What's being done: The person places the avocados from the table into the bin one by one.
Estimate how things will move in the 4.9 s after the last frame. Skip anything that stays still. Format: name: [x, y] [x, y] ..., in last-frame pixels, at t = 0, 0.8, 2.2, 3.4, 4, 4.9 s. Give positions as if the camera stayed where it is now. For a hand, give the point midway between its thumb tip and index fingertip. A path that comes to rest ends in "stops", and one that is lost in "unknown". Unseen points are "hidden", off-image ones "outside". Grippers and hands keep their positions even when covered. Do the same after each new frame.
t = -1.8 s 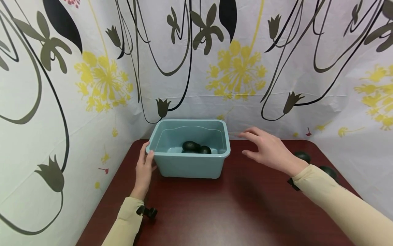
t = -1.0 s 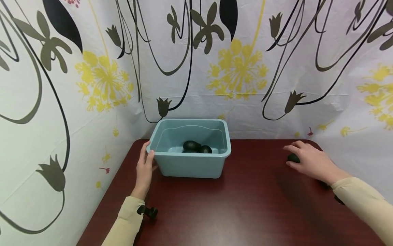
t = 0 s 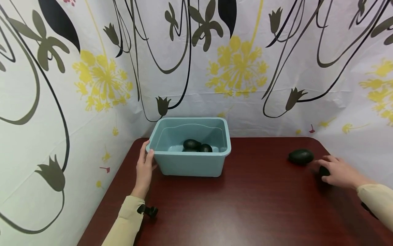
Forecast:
dark green avocado: [326, 173] [327, 172] [327, 167] [328, 159] [322, 154] [312, 150]
right hand: [323, 170] [327, 171] [327, 168] [327, 158] [320, 152] [310, 146]

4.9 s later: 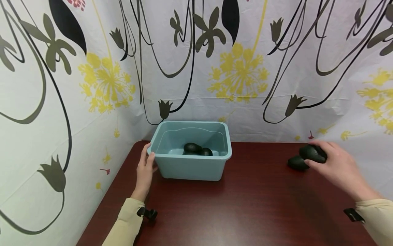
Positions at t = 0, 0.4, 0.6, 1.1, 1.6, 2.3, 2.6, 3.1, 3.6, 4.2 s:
dark green avocado: [313, 154] [306, 150] [301, 149] [290, 146] [280, 146] [267, 144] [262, 143] [253, 141] [242, 137] [228, 128]
right hand: [310, 151] [302, 147] [298, 146] [286, 145] [277, 144] [265, 142] [259, 142] [250, 140] [239, 136] [225, 128]

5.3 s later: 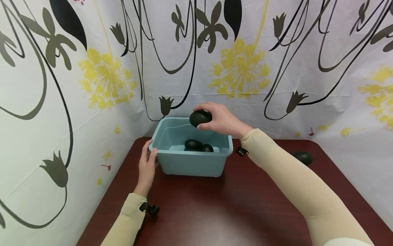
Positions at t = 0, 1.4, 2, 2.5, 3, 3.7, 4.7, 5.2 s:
dark green avocado: [201, 118] [209, 120] [203, 141] stops
right hand: [199, 119] [208, 118] [221, 112] [239, 113] [249, 121] [261, 132] [286, 145] [298, 149]

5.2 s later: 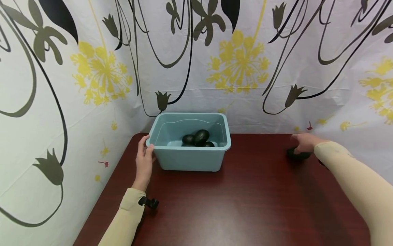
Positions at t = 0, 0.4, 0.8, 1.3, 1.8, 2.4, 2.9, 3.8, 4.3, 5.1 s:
dark green avocado: [298, 154] [298, 154] [298, 152] [297, 154] [296, 150] [292, 146] [290, 144] [281, 133] [269, 130] [257, 128]
right hand: [296, 144] [302, 147] [300, 150] [300, 153] [296, 150] [291, 146] [289, 145] [280, 131] [270, 130] [259, 129]

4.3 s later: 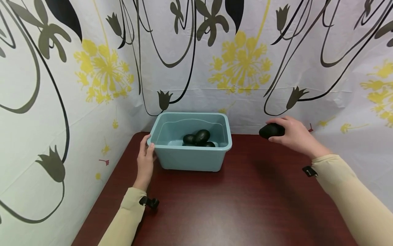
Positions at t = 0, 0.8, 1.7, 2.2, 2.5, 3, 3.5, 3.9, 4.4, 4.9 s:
dark green avocado: [272, 131] [260, 129] [244, 123] [229, 114] [221, 110] [207, 104] [191, 102] [183, 114] [181, 114] [176, 142]
right hand: [272, 131] [260, 130] [245, 124] [229, 115] [221, 112] [205, 105] [190, 103] [184, 114] stops

